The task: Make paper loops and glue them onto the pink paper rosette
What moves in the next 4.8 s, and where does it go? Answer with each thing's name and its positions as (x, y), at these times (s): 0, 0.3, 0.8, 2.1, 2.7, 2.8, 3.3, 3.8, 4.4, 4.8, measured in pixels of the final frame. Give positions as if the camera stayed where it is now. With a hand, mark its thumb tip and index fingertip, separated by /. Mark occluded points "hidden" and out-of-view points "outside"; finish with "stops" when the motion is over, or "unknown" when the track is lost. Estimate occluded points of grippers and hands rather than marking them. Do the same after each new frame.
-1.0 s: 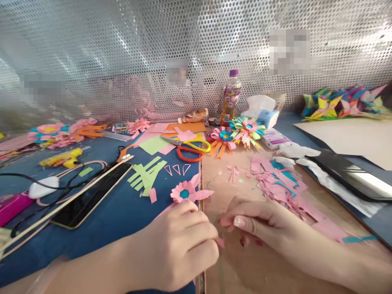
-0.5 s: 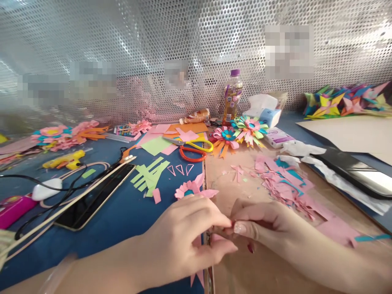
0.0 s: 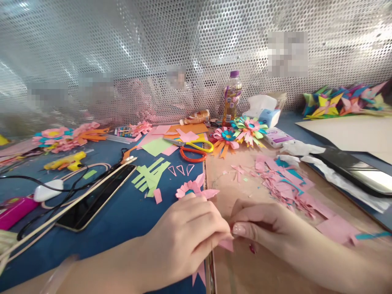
left hand: (222, 230)/(230, 241) (225, 224)/(232, 223) (226, 233)/(237, 236) (223, 226)/(233, 232) (219, 221)/(225, 227) (220, 220)/(226, 226) (226, 226)/(233, 230) (226, 225)/(232, 228) (226, 231)/(233, 214) (225, 232)/(231, 214)
right hand: (231, 232)/(235, 248) (232, 231)/(237, 250) (230, 234)/(232, 255) (227, 225)/(234, 252) (228, 226)/(233, 253) (228, 226)/(235, 253) (226, 232)/(233, 253) (226, 237)/(233, 253) (233, 220)/(236, 241) (228, 230)/(228, 252)

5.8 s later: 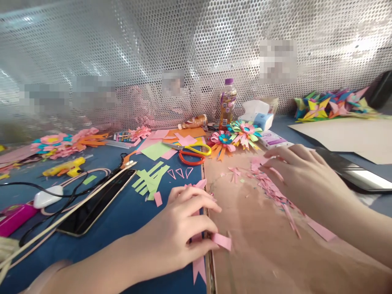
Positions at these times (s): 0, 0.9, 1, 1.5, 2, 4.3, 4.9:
small pink paper loop: (222, 241) (225, 237) (224, 230) (168, 217) (129, 209) (127, 220) (127, 220)
yellow hot glue gun: (67, 168) (67, 168) (67, 168) (67, 168) (67, 168) hidden (169, 135)
left hand: (219, 240)/(218, 236) (219, 238)/(224, 226) (214, 226)/(218, 210) (152, 191)/(163, 181) (131, 212)/(132, 212) (138, 139)/(129, 133) (140, 187)/(142, 180)
right hand: (268, 170)/(263, 173) (228, 237)/(231, 246) (230, 229)/(240, 244) (183, 184)/(184, 198) (142, 201)/(150, 212) unknown

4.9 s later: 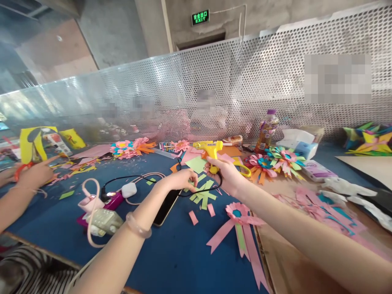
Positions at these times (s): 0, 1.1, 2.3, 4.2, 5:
yellow hot glue gun: (210, 149) (212, 159) (209, 165) hidden (152, 161)
light green paper strip: (194, 183) (177, 153) (181, 153) (177, 141) (197, 142)
left hand: (195, 192)/(196, 187) (182, 158)/(180, 157) (185, 162)/(185, 161) (182, 144)/(180, 144) (202, 153)/(202, 150)
right hand: (206, 158)/(209, 160) (205, 168)/(209, 175) (206, 175)/(213, 180) unknown

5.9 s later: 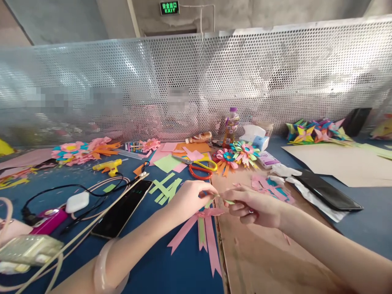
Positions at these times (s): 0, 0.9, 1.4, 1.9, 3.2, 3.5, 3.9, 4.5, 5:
light green paper strip: (224, 200) (217, 202) (216, 202) (217, 202) (217, 199) (218, 199) (219, 197) (218, 197) (215, 196)
left hand: (213, 195)/(219, 196) (218, 204)/(222, 199) (218, 205)/(219, 197) (220, 202)/(219, 196) (218, 201)/(221, 189) (216, 204)/(223, 189) (222, 210)/(224, 189) (218, 203)/(218, 192) (217, 200)/(216, 192)
right hand: (223, 197)/(238, 201) (221, 200)/(224, 205) (219, 202)/(223, 210) (220, 205)/(224, 214) (219, 201)/(224, 210) (221, 197)/(227, 209) (223, 197)/(229, 208) (223, 199)/(228, 209) (222, 196)/(222, 201)

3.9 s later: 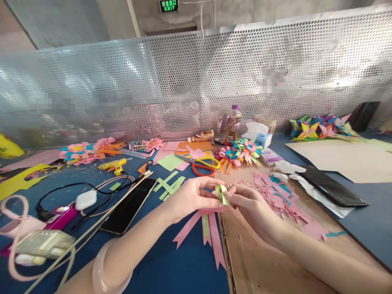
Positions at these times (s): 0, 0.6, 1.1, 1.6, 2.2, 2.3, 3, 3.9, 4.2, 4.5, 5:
light green paper strip: (221, 194) (220, 194) (218, 192) (214, 191) (215, 194) (215, 194) (217, 203) stops
left hand: (224, 205)/(226, 186) (220, 199)/(221, 188) (219, 196)/(218, 189) (217, 198)/(214, 191) (220, 202)/(214, 193) (220, 202)/(214, 193) (223, 207)/(223, 199) (221, 205)/(221, 202) stops
right hand: (225, 193)/(232, 203) (225, 195)/(231, 205) (224, 192)/(224, 197) (232, 205)/(231, 198) (232, 203)/(232, 200) (232, 204)/(232, 202) stops

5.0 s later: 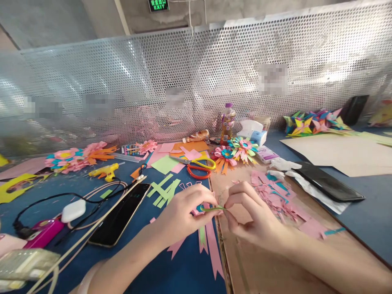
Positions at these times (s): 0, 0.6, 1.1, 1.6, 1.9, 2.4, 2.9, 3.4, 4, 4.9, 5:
light green paper strip: (213, 209) (215, 211) (206, 200) (208, 202) (206, 197) (208, 199) stops
left hand: (218, 213)/(217, 208) (214, 214)/(220, 212) (213, 202)/(213, 199) (215, 206)/(212, 202) (212, 201)/(208, 198) (215, 205)/(212, 200) stops
right hand: (230, 211)/(226, 210) (230, 215)/(226, 207) (228, 192)/(225, 193) (225, 198)/(221, 198) (227, 193)/(225, 196) (225, 198)/(219, 200) (226, 197)/(224, 203) (227, 197)/(224, 202) (227, 197)/(221, 198) (236, 198)/(236, 210) (237, 202)/(239, 213)

